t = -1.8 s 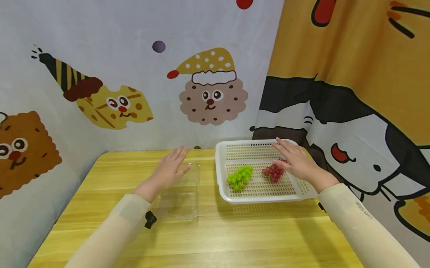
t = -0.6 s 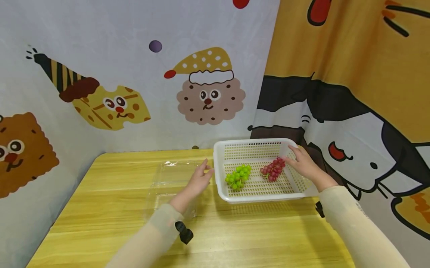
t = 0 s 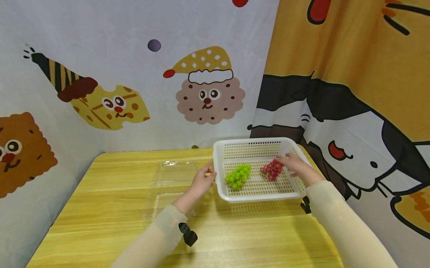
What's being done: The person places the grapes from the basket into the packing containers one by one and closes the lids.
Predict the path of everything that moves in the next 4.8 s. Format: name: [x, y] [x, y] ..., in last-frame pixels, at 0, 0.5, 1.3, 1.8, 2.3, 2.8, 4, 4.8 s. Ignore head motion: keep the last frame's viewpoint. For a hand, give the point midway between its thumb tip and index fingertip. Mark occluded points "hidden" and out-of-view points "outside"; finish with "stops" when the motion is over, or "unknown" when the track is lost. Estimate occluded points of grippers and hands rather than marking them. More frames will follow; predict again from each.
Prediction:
right hand: [284, 156] [288, 152] [289, 151] [279, 160] [277, 162] [274, 165] [270, 165] [270, 165]

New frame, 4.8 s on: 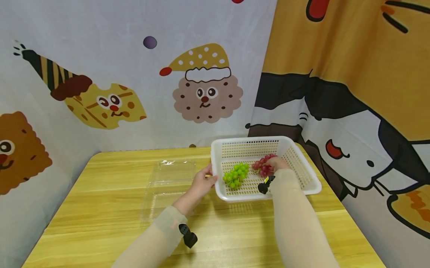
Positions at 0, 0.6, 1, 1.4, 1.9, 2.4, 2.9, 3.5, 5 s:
bunch of red grapes: [265, 166] [272, 163] [275, 156] [277, 153] [270, 153] [258, 155] [243, 157] [219, 162] [174, 187]
left hand: [216, 170] [216, 169] [216, 170] [216, 169] [201, 166] [161, 168] [143, 187] [147, 194] [149, 193]
right hand: [268, 164] [273, 159] [279, 151] [283, 148] [275, 146] [265, 149] [251, 152] [225, 156] [174, 184]

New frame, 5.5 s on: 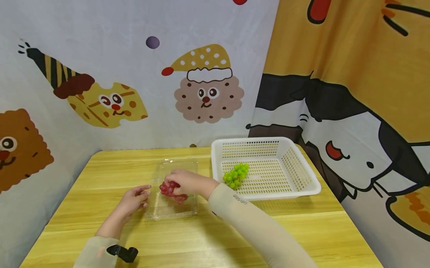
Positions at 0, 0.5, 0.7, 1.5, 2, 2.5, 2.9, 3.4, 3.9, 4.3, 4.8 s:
left hand: [150, 191] [150, 191] [150, 191] [150, 191] [150, 190] [150, 190] [145, 185] [153, 166] [187, 160] [207, 166] [212, 170]
right hand: [172, 191] [173, 196] [176, 192] [178, 188] [177, 190] [182, 181] [196, 162] [223, 135] [244, 134] [252, 144] [252, 155]

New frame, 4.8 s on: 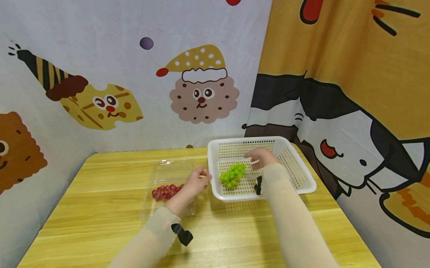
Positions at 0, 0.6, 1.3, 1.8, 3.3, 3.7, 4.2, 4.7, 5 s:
bunch of green grapes: [232, 176] [232, 176] [233, 176] [232, 176] [233, 165] [232, 161] [231, 159] [227, 155] [219, 153]
left hand: [209, 170] [212, 171] [212, 171] [212, 171] [212, 171] [212, 171] [201, 169] [162, 169] [144, 178]
right hand: [248, 155] [243, 159] [241, 165] [239, 167] [237, 155] [235, 151] [235, 149] [232, 146] [226, 144]

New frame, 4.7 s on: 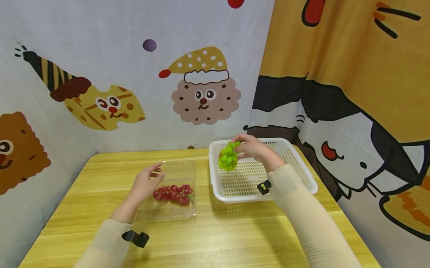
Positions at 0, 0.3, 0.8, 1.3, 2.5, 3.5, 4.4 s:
bunch of green grapes: [228, 156] [221, 154] [204, 157] [188, 167] [157, 193] [171, 202] [170, 207]
left hand: [164, 169] [145, 178] [143, 188] [147, 195] stops
right hand: [234, 147] [227, 145] [209, 146] [192, 157] [160, 186] [181, 201] [187, 211]

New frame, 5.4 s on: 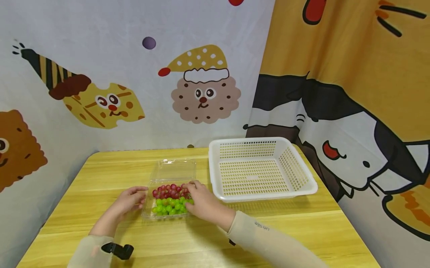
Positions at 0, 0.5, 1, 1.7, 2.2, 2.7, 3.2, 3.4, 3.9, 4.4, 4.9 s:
left hand: [146, 191] [147, 181] [151, 174] [151, 172] [143, 169] [149, 173] [146, 185] [146, 190] stops
right hand: [184, 195] [195, 188] [194, 196] [194, 195] [193, 195] [193, 195] [194, 192] [195, 192] [197, 200] [191, 210] [191, 211]

